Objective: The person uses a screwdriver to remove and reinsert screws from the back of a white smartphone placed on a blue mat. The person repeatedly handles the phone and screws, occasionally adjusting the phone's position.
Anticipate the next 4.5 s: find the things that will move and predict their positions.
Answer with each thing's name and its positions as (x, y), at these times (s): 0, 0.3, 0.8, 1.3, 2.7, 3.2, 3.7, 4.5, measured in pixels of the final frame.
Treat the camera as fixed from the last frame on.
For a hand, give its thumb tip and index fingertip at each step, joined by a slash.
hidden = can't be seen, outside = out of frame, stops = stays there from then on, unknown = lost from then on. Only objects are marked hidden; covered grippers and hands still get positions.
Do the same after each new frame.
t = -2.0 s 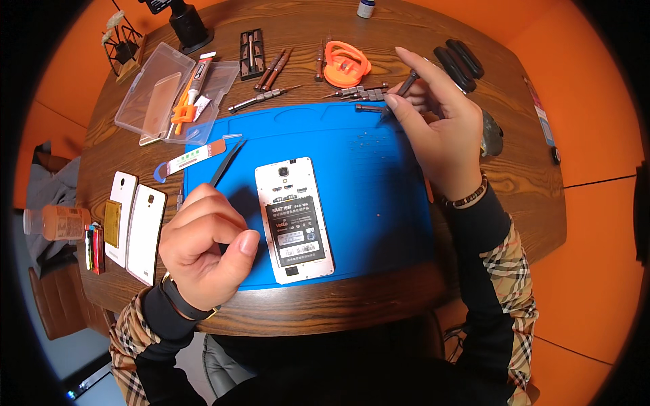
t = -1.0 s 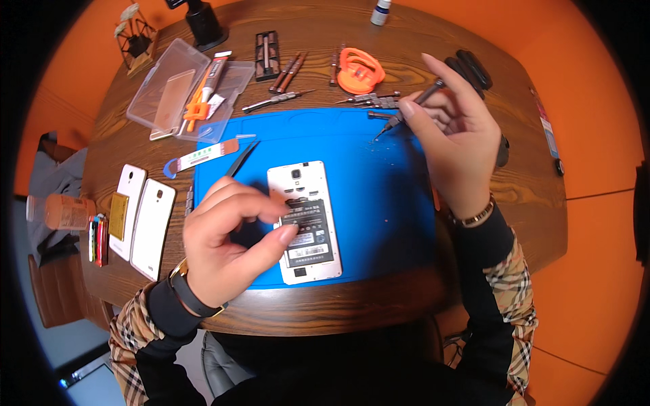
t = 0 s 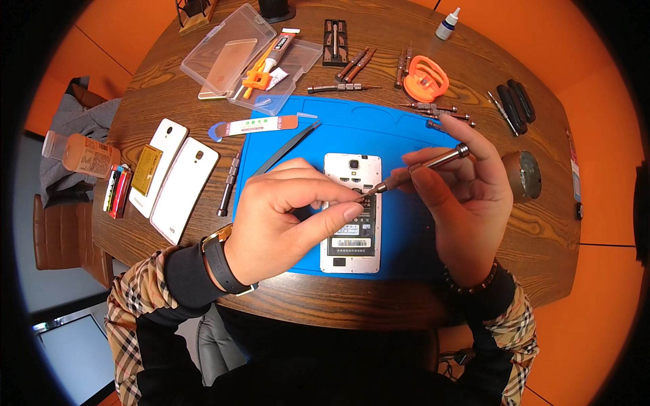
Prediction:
metal precision screwdriver: (414, 173) (416, 175) (419, 184) (419, 190) (438, 128) (390, 113) (418, 117) (357, 127)
tiny screw: (359, 199) (358, 202) (360, 206) (361, 205) (381, 141) (344, 138) (368, 138) (322, 145)
left hand: (351, 216)/(353, 200) (352, 221)/(353, 206) (352, 221)/(355, 207) (351, 219)/(355, 207) (362, 263)/(373, 193) (362, 263)/(375, 197) (360, 276)/(372, 206) (352, 281)/(365, 223)
right hand: (413, 178)/(437, 115) (418, 178)/(439, 117) (415, 196)/(448, 125) (411, 211)/(451, 122) (439, 133)/(478, 73) (384, 118)/(404, 51) (421, 125)/(444, 59) (360, 144)/(353, 76)

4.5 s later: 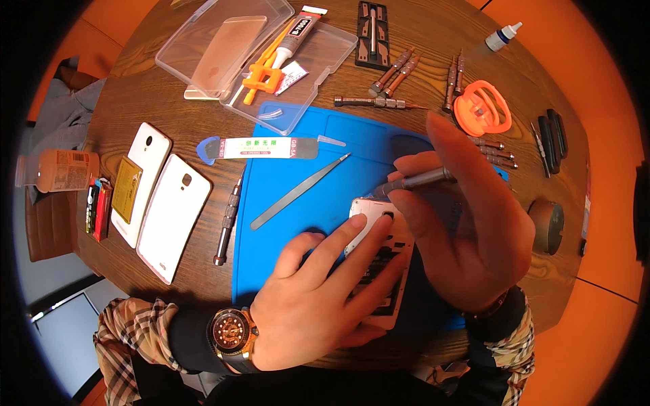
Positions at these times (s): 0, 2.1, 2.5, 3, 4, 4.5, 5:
metal precision screwdriver: (408, 183) (371, 201) (377, 197) (378, 198) (375, 201) (369, 205) (374, 203)
left hand: (364, 324)/(385, 270) (371, 324)/(396, 265) stops
right hand: (402, 198)/(418, 112) (385, 216)/(362, 163) (392, 206)/(371, 150) (379, 217)/(363, 161) (380, 217)/(356, 168) (388, 213)/(360, 170) (386, 211)/(358, 167)

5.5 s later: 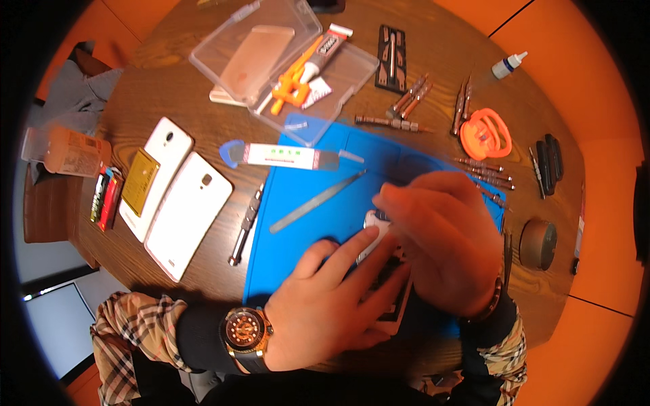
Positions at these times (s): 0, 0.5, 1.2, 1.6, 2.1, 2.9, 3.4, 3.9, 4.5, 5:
metal precision screwdriver: (382, 214) hidden hidden hidden (485, 210) (529, 211) (520, 209) (524, 212) (471, 307) (461, 312)
tiny screw: hidden hidden hidden hidden hidden hidden hidden (492, 225) (414, 300) (401, 296)
left hand: (376, 329)/(398, 277) (372, 326)/(389, 279) (373, 326)/(396, 276) (373, 324)/(397, 275) (367, 324)/(398, 264) (347, 360)/(331, 344) (347, 364)/(328, 346) (356, 348)/(347, 336) (378, 302)/(387, 283) (382, 299)/(387, 287)
right hand: (394, 227)/(377, 193) (390, 233)/(367, 200) (393, 228)/(368, 198) (390, 240)/(366, 199) (464, 222)/(503, 157) (518, 206)/(555, 176) (506, 205)/(543, 173) (511, 207)/(550, 176) (444, 314)/(516, 270) (430, 321)/(485, 284)

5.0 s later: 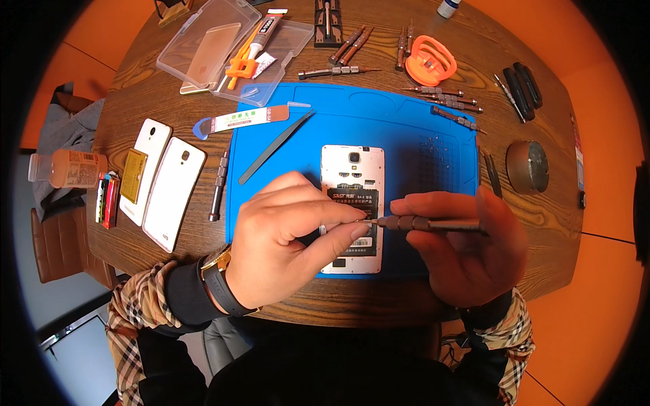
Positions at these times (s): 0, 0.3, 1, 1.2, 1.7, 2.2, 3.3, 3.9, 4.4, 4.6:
metal precision screwdriver: (427, 223) (425, 227) (430, 227) (427, 228) (422, 235) (414, 222) (472, 172) (470, 167) (462, 182) (460, 203)
tiny screw: (364, 221) (365, 225) (365, 230) (365, 229) hidden hidden (407, 179) (408, 176) (399, 195) (396, 212)
left hand: (355, 234)/(355, 219) (354, 236)/(356, 221) (351, 240)/(354, 227) (352, 240)/(354, 227) (361, 239)/(364, 227) (353, 236)/(356, 222) (354, 264)/(371, 186) (360, 263)/(378, 194) (346, 239)/(371, 155) (345, 250)/(375, 159)
right hand: (401, 244)/(436, 180) (401, 247)/(441, 181) (407, 249)/(460, 174) (404, 250)/(442, 183) (391, 253)/(409, 210) (397, 239)/(458, 147) (455, 182)/(529, 108) (453, 179)/(517, 105) (455, 189)/(528, 124) (450, 202)/(536, 134)

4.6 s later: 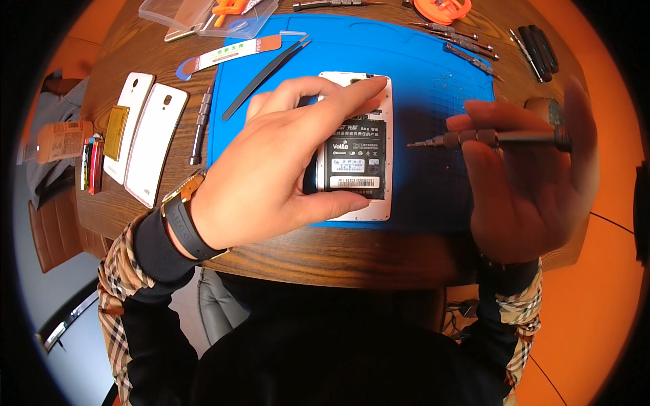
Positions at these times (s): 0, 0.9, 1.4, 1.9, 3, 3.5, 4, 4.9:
metal precision screwdriver: (487, 138) (426, 202) (394, 197) (388, 199) (361, 210) (364, 213) (359, 212) (350, 212)
tiny screw: (408, 145) (370, 215) (355, 212) (354, 212) (346, 212) (342, 213) hidden hidden
left hand: (345, 197)/(382, 87) (341, 185)/(373, 69) unknown
right hand: (474, 139)/(570, 69) (410, 211)/(438, 110) (386, 205)/(380, 133) (379, 208)/(368, 146) (380, 210)/(335, 186) (369, 222)/(328, 189) (368, 222)/(329, 209) (371, 218)/(331, 200)

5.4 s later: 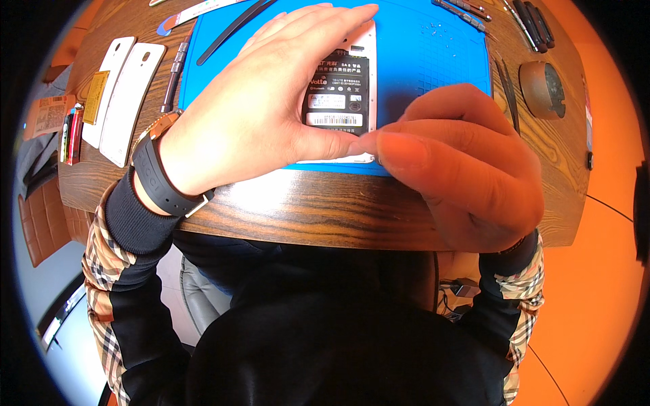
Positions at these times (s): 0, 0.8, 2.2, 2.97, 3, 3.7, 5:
metal precision screwdriver: hidden hidden (376, 160) (383, 163) (383, 164) (561, 66) (530, 49)
left hand: (359, 147)/(380, 4) (349, 151)/(366, 9) (356, 155)/(372, 6) (350, 147)/(370, 9) (348, 144)/(371, 11) (352, 148)/(385, 6) (330, 104)/(321, 99)
right hand: (398, 177)/(367, 151) (398, 183)/(365, 168) (400, 194)/(361, 176) (402, 186)/(373, 160) (404, 182)/(376, 154) unknown

